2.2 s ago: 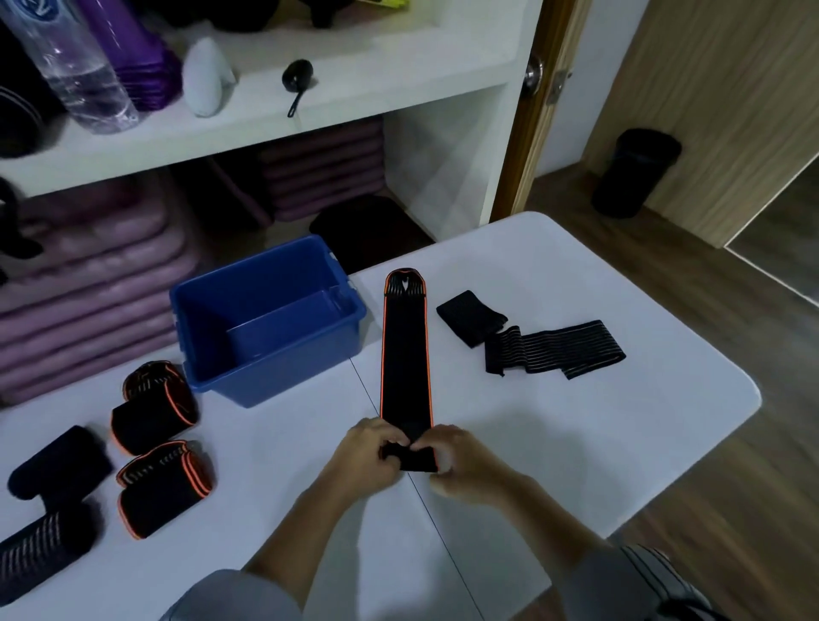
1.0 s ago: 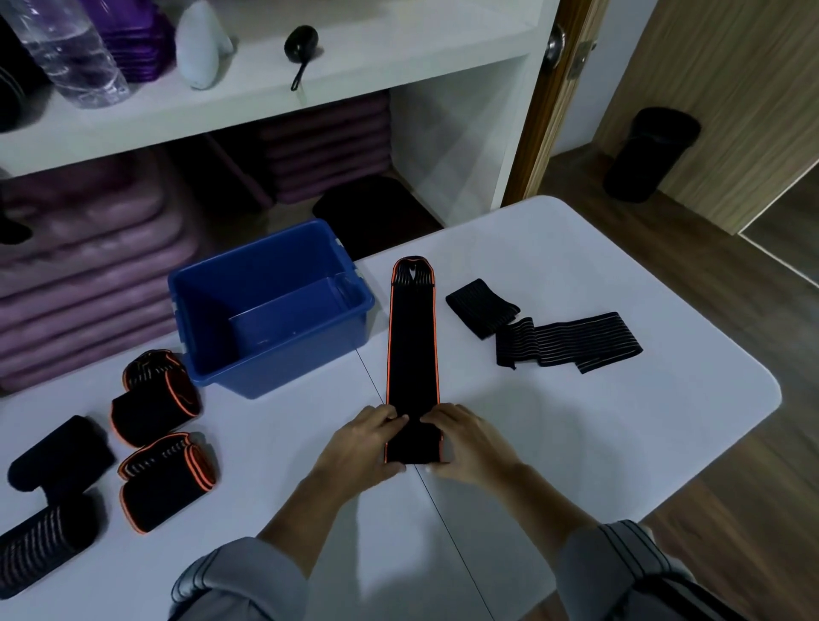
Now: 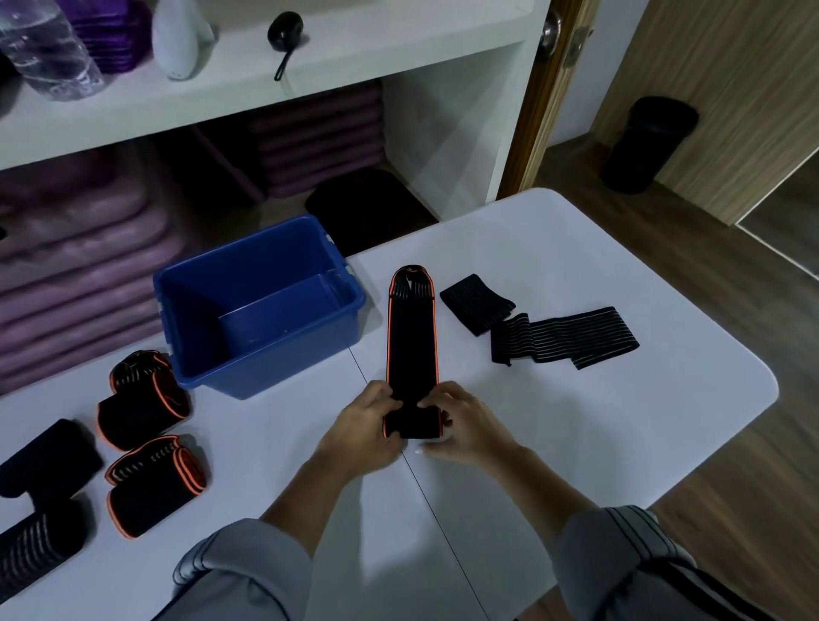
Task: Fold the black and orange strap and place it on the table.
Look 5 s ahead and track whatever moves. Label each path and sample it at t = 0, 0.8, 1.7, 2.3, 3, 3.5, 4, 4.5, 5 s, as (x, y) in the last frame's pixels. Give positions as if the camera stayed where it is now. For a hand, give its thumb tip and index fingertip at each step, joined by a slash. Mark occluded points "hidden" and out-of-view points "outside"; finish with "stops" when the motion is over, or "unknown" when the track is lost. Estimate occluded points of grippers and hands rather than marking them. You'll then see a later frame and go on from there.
black strap with orange trim: (412, 356) (401, 370) (407, 384) (406, 394) (358, 435) (177, 577) (172, 575) (166, 587) (154, 599)
left hand: (399, 432)/(400, 406) (398, 420)/(398, 414) (407, 433)/(399, 394) (394, 395)/(377, 399) (343, 450)/(343, 435) (164, 603)/(161, 583) (155, 588)/(146, 575) (148, 595)/(126, 581) (249, 547)/(256, 525)
right hand: (424, 446)/(421, 409) (427, 412)/(418, 396) (426, 420)/(422, 391) (420, 399)/(423, 367) (372, 453)/(360, 418) (204, 588)/(176, 551) (205, 578)/(182, 539) (204, 584)/(182, 541) (326, 517)/(325, 483)

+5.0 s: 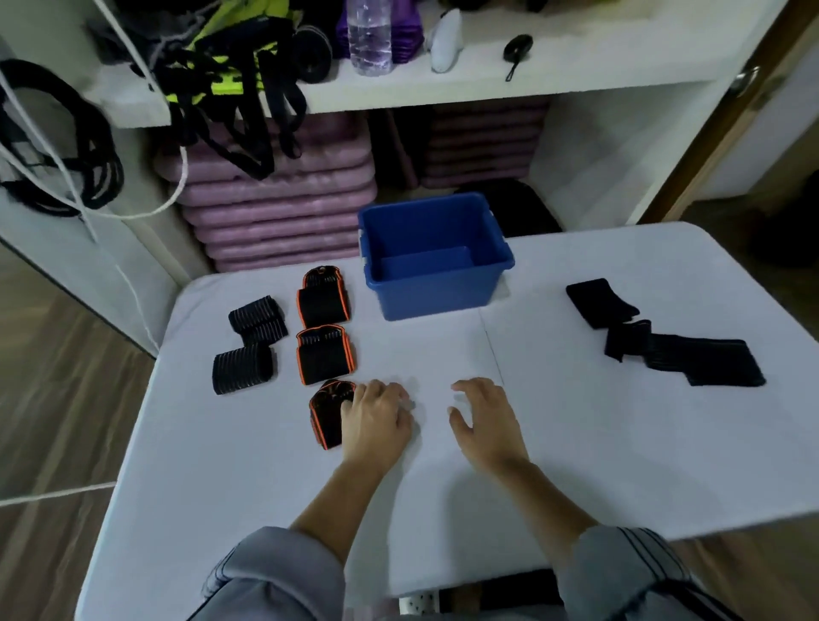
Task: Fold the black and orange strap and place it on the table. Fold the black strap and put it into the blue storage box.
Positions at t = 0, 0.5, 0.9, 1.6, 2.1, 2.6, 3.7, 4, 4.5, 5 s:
black strap with orange trim: (330, 414) (335, 411) (356, 406) (334, 408) stops
black striped strap: (685, 355) (685, 355) (685, 355) (685, 355) (685, 355) (697, 365) (712, 360) (712, 360) (693, 323) (738, 258)
black striped strap: (600, 302) (600, 302) (600, 302) (600, 302) (600, 302) (606, 300) (594, 311) (588, 316) (623, 305) (695, 241)
left hand: (396, 406)/(400, 396) (379, 419)/(386, 409) (358, 427)/(339, 391) (396, 400)/(398, 393) (555, 351)/(559, 342) (622, 323)/(614, 301) (633, 333)/(622, 323) (608, 327)/(611, 318) (617, 269)/(636, 270) (734, 173)/(758, 161)
right hand: (452, 410)/(455, 387) (462, 407)/(460, 384) (385, 422)/(381, 389) (438, 398)/(435, 373) (614, 368)/(617, 348) (624, 362)/(633, 340) (671, 342)/(668, 331) (669, 344)/(668, 325) (697, 295)/(690, 285) (803, 152)/(790, 178)

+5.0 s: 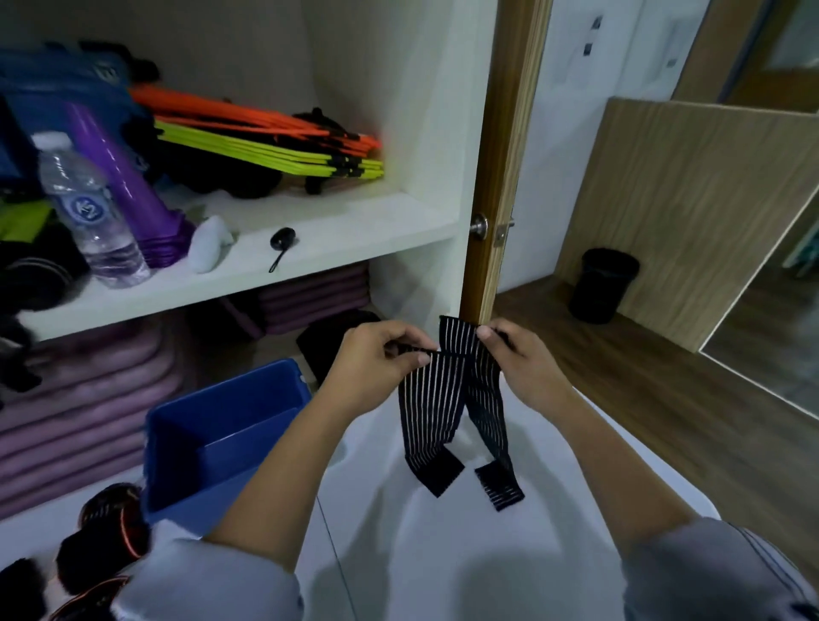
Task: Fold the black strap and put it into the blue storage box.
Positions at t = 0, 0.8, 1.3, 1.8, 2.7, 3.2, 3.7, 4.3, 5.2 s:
black striped strap: (484, 403) (342, 488) (367, 491) (343, 502) (386, 411) (406, 333) (402, 501) (401, 525) (407, 483)
black striped strap: (430, 412) (322, 484) (310, 467) (304, 492) (387, 411) (406, 333) (400, 501) (401, 525) (407, 483)
left hand: (430, 356)/(437, 349) (328, 298)/(313, 253) (324, 314)/(285, 219) (278, 295)/(301, 279) (361, 291)/(367, 292) (384, 329)/(390, 326) (374, 603)/(380, 609) (380, 469)/(381, 451) (397, 397)/(397, 386)
right hand: (477, 326)/(475, 347) (353, 318)/(346, 293) (333, 308)/(319, 320) (322, 291)/(299, 279) (397, 281)/(390, 271) (416, 320)/(412, 308) outside/(412, 613) (441, 477)/(441, 465) (425, 407)/(423, 391)

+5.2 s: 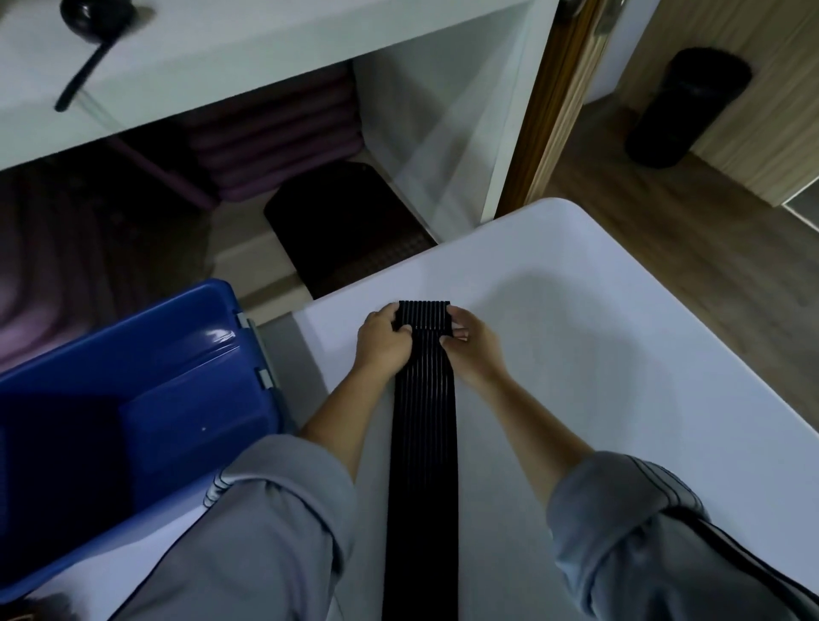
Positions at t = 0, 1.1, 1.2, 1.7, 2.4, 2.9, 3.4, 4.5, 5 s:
black striped strap: (424, 455) (422, 528) (420, 538) (418, 559) (421, 545) (421, 532) (422, 531) (419, 549) (421, 540)
black striped strap: (424, 455) (422, 528) (420, 538) (418, 559) (421, 545) (421, 532) (422, 531) (419, 549) (421, 540)
left hand: (405, 325)/(405, 304) (374, 596)/(387, 567) (369, 618)/(386, 584) outside outside outside/(387, 605) outside outside outside/(397, 613)
right hand: (450, 340)/(446, 310) (457, 597)/(453, 551) outside/(451, 575) outside outside outside outside outside outside

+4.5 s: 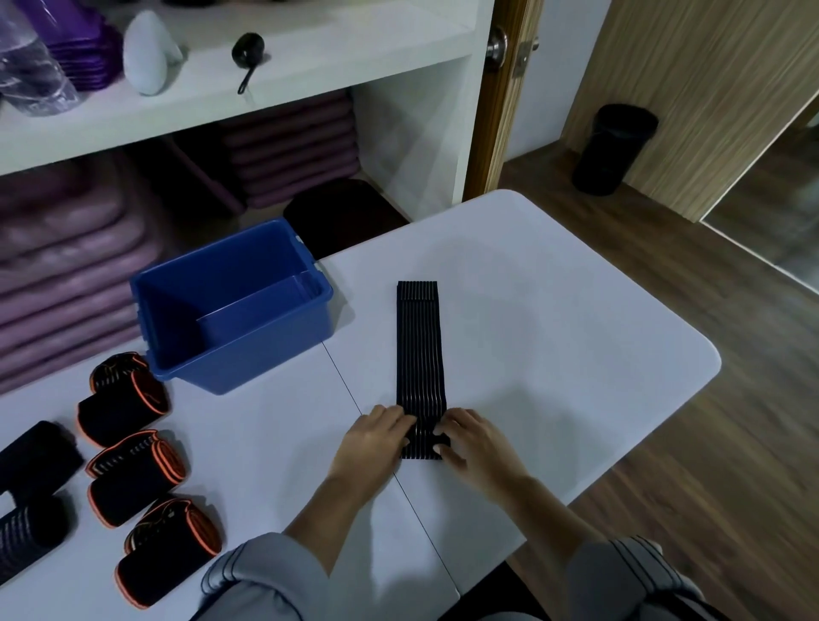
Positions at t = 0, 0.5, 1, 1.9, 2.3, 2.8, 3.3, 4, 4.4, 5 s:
black striped strap: (420, 371) (421, 363) (422, 385) (415, 403) (415, 400) (418, 410) (421, 404) (419, 414) (413, 425) (342, 354)
black striped strap: (420, 371) (421, 363) (422, 385) (415, 403) (415, 400) (418, 410) (421, 404) (419, 414) (413, 425) (342, 354)
left hand: (401, 444)/(410, 424) (403, 428)/(406, 418) (409, 442)/(401, 416) (405, 440)/(395, 409) (408, 480)/(405, 423) (405, 422)/(397, 399) (404, 437)/(412, 407) (400, 400)/(397, 399) (392, 414)/(389, 402) (265, 365)/(266, 345)
right hand: (436, 451)/(436, 435) (441, 428)/(441, 421) (442, 433)/(441, 412) (437, 437)/(434, 410) (439, 461)/(428, 416) (437, 427)/(430, 398) (441, 438)/(433, 400) (423, 407)/(439, 387) (416, 423)/(431, 387) (345, 348)/(349, 325)

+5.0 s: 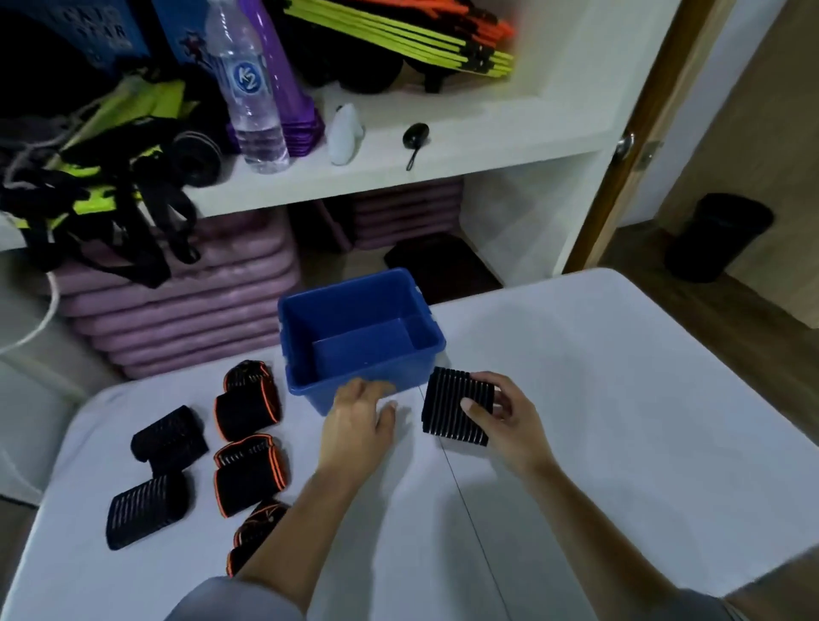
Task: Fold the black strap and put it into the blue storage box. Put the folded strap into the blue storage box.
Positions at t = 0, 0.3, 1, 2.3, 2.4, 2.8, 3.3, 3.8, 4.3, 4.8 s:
black strap with orange trim: (253, 535) (253, 535) (253, 535) (266, 549) (267, 549) (280, 544) (352, 364) (345, 344) (339, 363) (318, 354)
black striped strap: (457, 406) (379, 322) (339, 384) (340, 390) stops
black striped strap: (457, 406) (379, 322) (339, 384) (340, 390) stops
left hand: (388, 401)/(389, 383) (308, 349)/(303, 330) (303, 370)/(290, 338) (249, 559)/(241, 533) (251, 563)/(246, 532) (266, 548)/(265, 520) (282, 393)/(284, 368) (301, 354)/(291, 327) (301, 350)/(292, 323) (253, 371)/(259, 361)
right hand: (464, 402)/(470, 381) (385, 319)/(390, 301) (347, 391)/(348, 377) (273, 581)/(270, 514) (270, 578)/(262, 523) (280, 563)/(270, 521) (358, 370)/(355, 341) (349, 345)/(345, 327) (343, 365)/(334, 347) (314, 331)/(307, 320)

